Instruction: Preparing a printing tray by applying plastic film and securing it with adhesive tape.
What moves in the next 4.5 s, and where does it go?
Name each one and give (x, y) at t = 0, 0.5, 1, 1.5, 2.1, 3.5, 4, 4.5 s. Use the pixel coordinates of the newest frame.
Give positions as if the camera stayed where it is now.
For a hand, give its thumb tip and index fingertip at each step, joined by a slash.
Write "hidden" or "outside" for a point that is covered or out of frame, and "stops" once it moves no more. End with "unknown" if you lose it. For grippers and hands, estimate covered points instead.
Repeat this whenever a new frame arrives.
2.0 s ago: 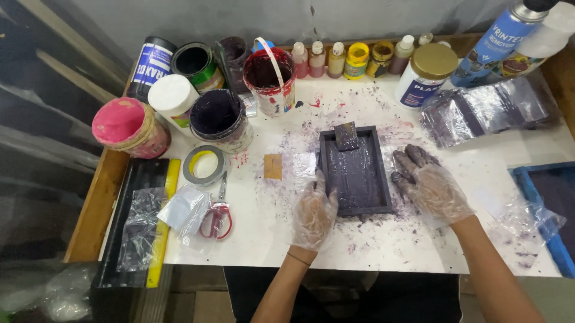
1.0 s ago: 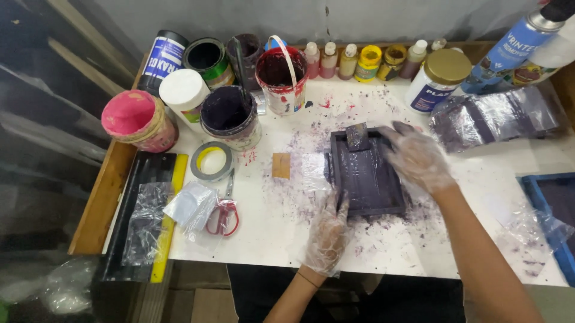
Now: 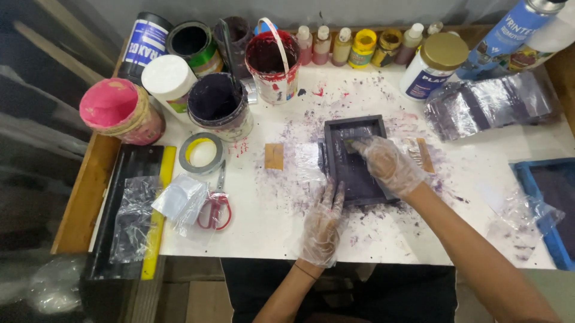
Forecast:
dark wooden screen printing frame: (359, 162) (358, 161) (360, 163) (359, 163) (357, 161) (394, 159) (400, 159) (400, 161)
small ink-stained squeegee: (353, 145) (367, 196) (347, 122) (391, 121) stops
left hand: (343, 214)/(346, 185) (345, 214)/(346, 185) (351, 204)/(342, 180) (344, 188)/(333, 165) (326, 165)/(322, 171) (365, 163)/(354, 155) (374, 154)/(366, 160) (411, 210)/(395, 172)
right hand: (369, 154)/(358, 149) (386, 194)/(373, 190) (354, 120)/(352, 118) (392, 153)/(384, 139) (399, 178)/(396, 150) (455, 184)/(458, 153) (468, 175)/(464, 145) (422, 142)/(408, 125)

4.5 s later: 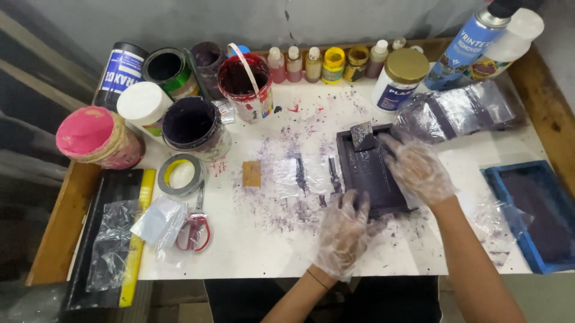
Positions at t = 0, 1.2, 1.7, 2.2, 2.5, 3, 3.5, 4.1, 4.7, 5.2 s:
dark wooden screen printing frame: (374, 173) (374, 174) (372, 176) (374, 175) (374, 175) (369, 173) (369, 172) (370, 173) (375, 173) (374, 148)
small ink-stained squeegee: (362, 136) (364, 142) (368, 188) (363, 151) (359, 135) (299, 121) stops
clear plastic film strip: (310, 175) (310, 175) (310, 175) (310, 175) (310, 175) (310, 175) (302, 178) (300, 178) (305, 178) (291, 193)
left hand: (384, 222)/(368, 185) (364, 217)/(352, 201) (365, 217)/(361, 206) (361, 225)/(363, 216) (367, 223)/(365, 203) (279, 170)/(270, 162) (281, 171)/(280, 166) (281, 169)/(266, 151) (275, 177)/(267, 160) (246, 196)/(234, 175)
right hand: (392, 154)/(379, 138) (369, 140)/(363, 140) (382, 194)/(380, 190) (383, 150)/(369, 143) (369, 131)/(358, 119) (387, 155)/(391, 141) (394, 182)/(400, 164) (391, 184)/(401, 173) (398, 185)/(406, 176) (404, 140)/(402, 133)

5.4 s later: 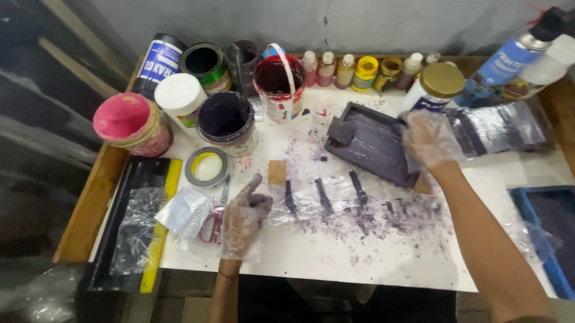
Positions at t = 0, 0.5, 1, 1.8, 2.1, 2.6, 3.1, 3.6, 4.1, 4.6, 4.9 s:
dark wooden screen printing frame: (375, 145) (350, 119) (362, 118) stops
clear plastic film strip: (327, 195) (320, 193) (317, 194) (320, 194) (346, 187) (483, 171) (493, 125) (496, 123) (489, 125) (489, 125) hidden
left hand: (271, 199)/(260, 175) (259, 202)/(251, 181) (260, 201)/(249, 182) (254, 203)/(246, 186) (283, 187)/(275, 169) (417, 162)/(411, 151) (427, 133)/(433, 125) (466, 132)/(462, 114) (449, 135)/(452, 107) (377, 180)/(378, 172) (285, 207)/(284, 199)
right hand: (412, 117)/(406, 122) (368, 99)/(362, 90) (298, 170)/(298, 169) (364, 172)/(367, 165) (405, 179)/(403, 168) outside/(572, 156) outside (574, 109)/(565, 100) outside (473, 152)/(477, 147) (342, 195)/(337, 178)

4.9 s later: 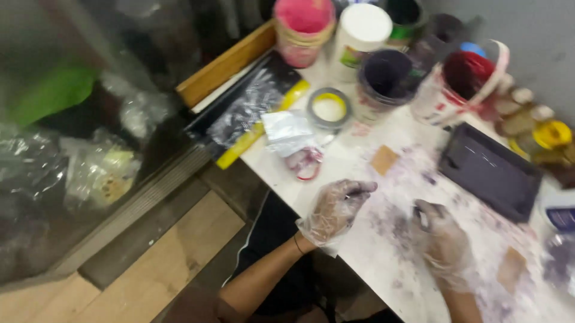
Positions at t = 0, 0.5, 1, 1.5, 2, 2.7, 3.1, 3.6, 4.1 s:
clear plastic film strip: hidden hidden hidden hidden (258, 153) (266, 159) (269, 156) (334, 162) (400, 200)
left hand: (372, 194)/(375, 187) (233, 164)/(232, 159) (225, 165)/(225, 159) (225, 168)/(225, 161) (250, 159)/(247, 147) (250, 160)/(248, 149) (263, 161)/(259, 148) (306, 173)/(316, 156) (347, 166)/(356, 160)
right hand: (414, 221)/(419, 203) (283, 166)/(271, 147) (271, 163)/(270, 161) (267, 169)/(268, 164) (274, 159)/(270, 155) (283, 167)/(284, 159) (287, 164)/(286, 161) (353, 166)/(356, 161) (466, 222)/(467, 219)

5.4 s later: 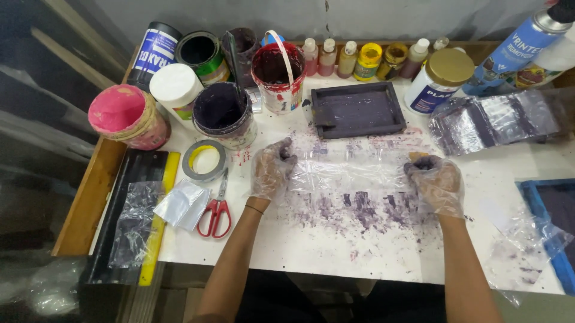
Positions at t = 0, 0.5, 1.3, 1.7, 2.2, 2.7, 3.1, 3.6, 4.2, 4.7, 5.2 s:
dark wooden screen printing frame: (357, 110) (357, 110) (357, 110) (357, 110) (354, 112) (350, 128) (312, 161) (304, 164) stops
small ink-stained squeegee: (324, 116) (324, 116) (324, 116) (324, 116) (324, 116) (324, 116) (324, 116) (324, 116) (295, 129) (296, 134) (296, 159)
clear plastic film strip: (350, 171) (348, 174) (350, 174) (344, 172) (338, 168) (331, 171) (358, 178) stops
left hand: (297, 160)/(293, 144) (284, 151)/(284, 140) (328, 171)/(328, 155) (271, 193)/(285, 176) (283, 179)/(281, 146) (288, 177)/(292, 153) (271, 175)/(279, 158) (278, 173)/(279, 155) (303, 210)/(280, 154) (296, 209)/(280, 154) (296, 211)/(281, 155)
right hand: (410, 173)/(413, 165) (425, 170)/(423, 159) (373, 173)/(374, 161) (411, 167)/(418, 160) (372, 92)/(374, 94) (383, 110)/(375, 108) (330, 178)/(335, 169) (321, 188)/(327, 178) (303, 138)/(301, 117) (307, 127)/(305, 126) (314, 158)/(311, 163)

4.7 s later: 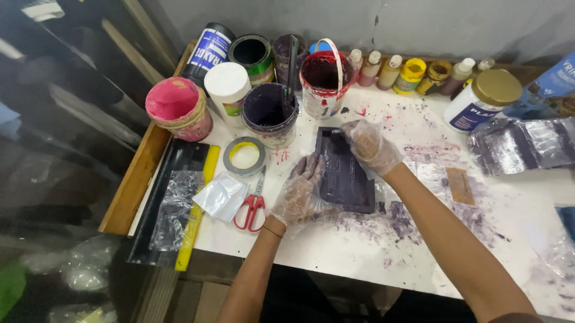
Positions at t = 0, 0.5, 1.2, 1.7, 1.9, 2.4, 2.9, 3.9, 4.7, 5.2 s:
dark wooden screen printing frame: (345, 170) (345, 170) (347, 172) (348, 171) (349, 173) (346, 174) (345, 176) (342, 199) (395, 184) (392, 183)
small ink-stained squeegee: (340, 140) (342, 163) (346, 150) (358, 140) stops
left hand: (335, 212)/(323, 158) (334, 214)/(323, 159) (336, 216)/(324, 158) (338, 217)/(327, 158) (338, 219)/(329, 165) (307, 216)/(328, 196) (296, 216)/(322, 201) (319, 247)/(324, 231) (357, 229)/(372, 206) (368, 231)/(369, 208)
right hand: (347, 134)/(344, 133) (352, 165)/(348, 170) (345, 156)/(343, 144) (362, 137)/(362, 126) (412, 176)/(406, 165) (440, 201)/(440, 176) (442, 205)/(442, 177) (452, 212)/(446, 183) (458, 210)/(454, 182) (473, 184)/(465, 181)

